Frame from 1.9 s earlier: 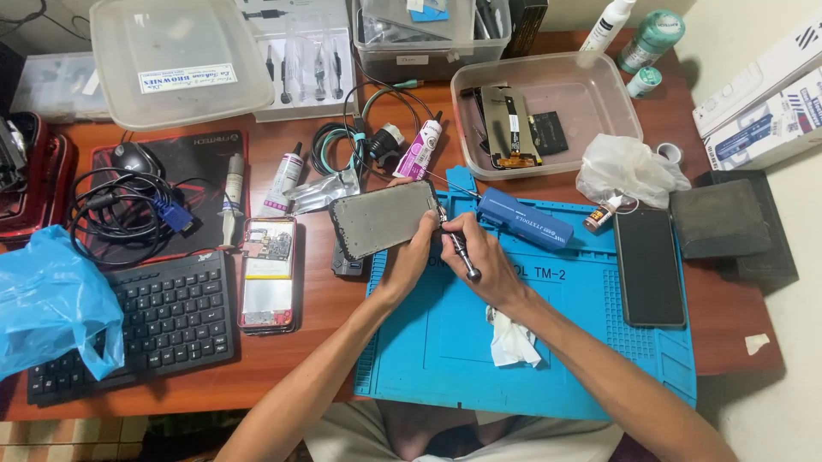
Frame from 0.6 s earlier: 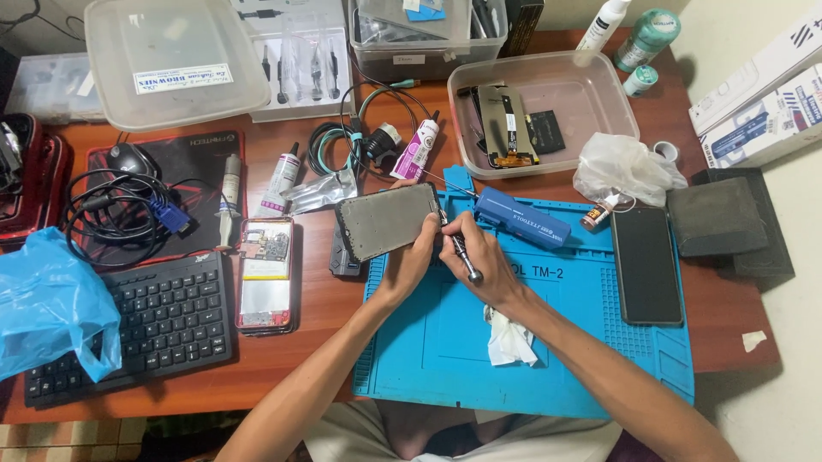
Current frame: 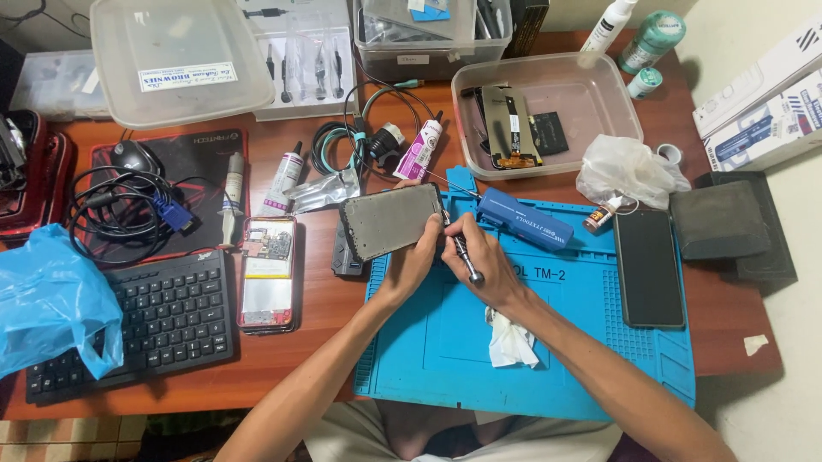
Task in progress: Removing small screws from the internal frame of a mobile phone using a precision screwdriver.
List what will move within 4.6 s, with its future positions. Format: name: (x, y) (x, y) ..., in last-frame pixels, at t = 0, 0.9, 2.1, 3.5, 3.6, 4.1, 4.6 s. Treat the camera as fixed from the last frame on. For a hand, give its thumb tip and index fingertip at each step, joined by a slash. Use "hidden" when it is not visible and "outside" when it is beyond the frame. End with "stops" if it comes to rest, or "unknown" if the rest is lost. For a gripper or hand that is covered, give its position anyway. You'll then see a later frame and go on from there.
gray phone internal frame: (393, 221) (394, 220) (452, 266) (425, 254) stops
black precision screwdriver: (462, 252) (465, 250) (511, 227) (505, 204) (504, 207) (496, 214) (489, 218)
left hand: (438, 206)/(442, 217) (441, 210)/(445, 218) (413, 182)/(467, 193) (423, 199)/(469, 203) (423, 200)/(468, 204) (422, 198)/(469, 209) (422, 198)/(473, 215)
right hand: (449, 242)/(445, 236) (451, 240)/(448, 235) (482, 215)/(480, 224) (488, 207)/(489, 192) (484, 209)/(486, 198) (473, 213)/(475, 204) (467, 216)/(467, 210)

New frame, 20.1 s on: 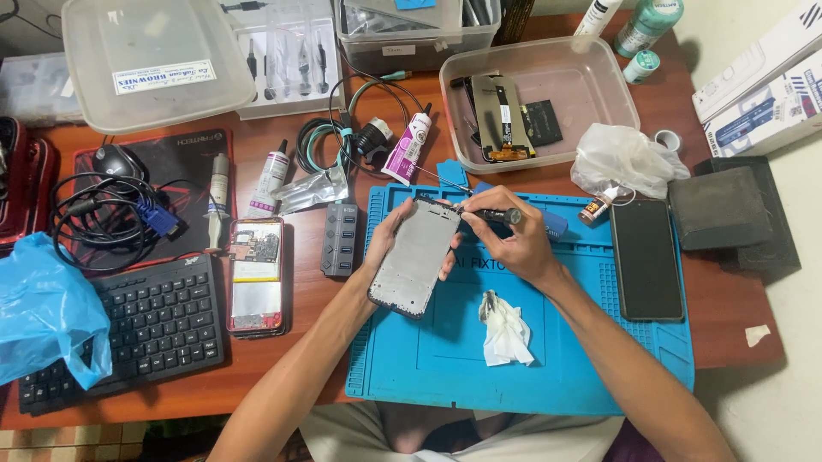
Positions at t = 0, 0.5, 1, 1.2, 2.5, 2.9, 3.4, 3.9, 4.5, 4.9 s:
black precision screwdriver: (488, 214) (477, 220) (486, 212) (485, 214) (480, 218) (484, 213) (482, 215) (484, 212) (479, 219) (530, 193)
left hand: (413, 195)/(466, 219) (411, 198)/(461, 210) (412, 198)/(463, 212) (412, 197)/(464, 212) (411, 199)/(457, 205) (410, 196)/(460, 207) (410, 196)/(461, 206) (410, 198)/(461, 208) (411, 196)/(461, 204) (410, 196)/(461, 197)
right hand: (465, 214)/(465, 212) (456, 215)/(452, 212) (463, 211)/(462, 206) (461, 213)/(460, 209) (454, 211)/(452, 209) (458, 209)/(459, 205) (457, 210)/(455, 208) (456, 207)/(457, 202) (454, 212)/(452, 210) (508, 189)/(501, 192)

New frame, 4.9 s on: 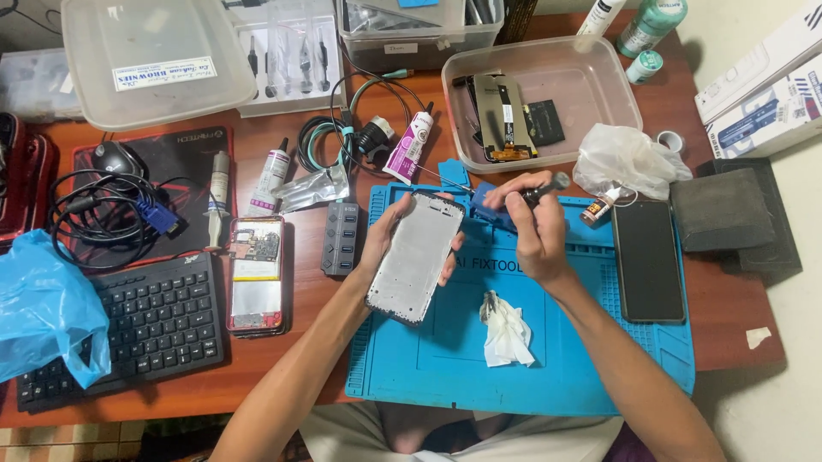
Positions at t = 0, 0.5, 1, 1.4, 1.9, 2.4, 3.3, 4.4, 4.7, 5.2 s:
gray phone internal frame: (416, 258) (430, 268) (425, 264) (423, 266) (389, 231) (402, 246) (431, 270) (430, 268) (437, 268) (455, 275)
black precision screwdriver: (533, 195) (486, 214) (473, 210) (486, 208) (485, 197) (502, 197) (477, 216) (487, 215) (485, 217) (481, 218)
left hand: (412, 197)/(463, 198) (423, 204)/(482, 230) (432, 199)/(475, 224) (425, 200)/(485, 224) (372, 177)/(429, 177) (392, 183)/(455, 223) (448, 207)/(486, 234) (428, 202)/(484, 243) (443, 214)/(478, 239) (457, 222)/(472, 221)
right hand: (511, 191)/(503, 194) (464, 218)/(462, 209) (465, 213)/(462, 206) (469, 203)/(468, 207) (471, 197)/(479, 216) (473, 196)/(465, 193) (461, 217)/(464, 208) (470, 215)/(465, 208) (469, 219)/(466, 206) (467, 221)/(468, 210)

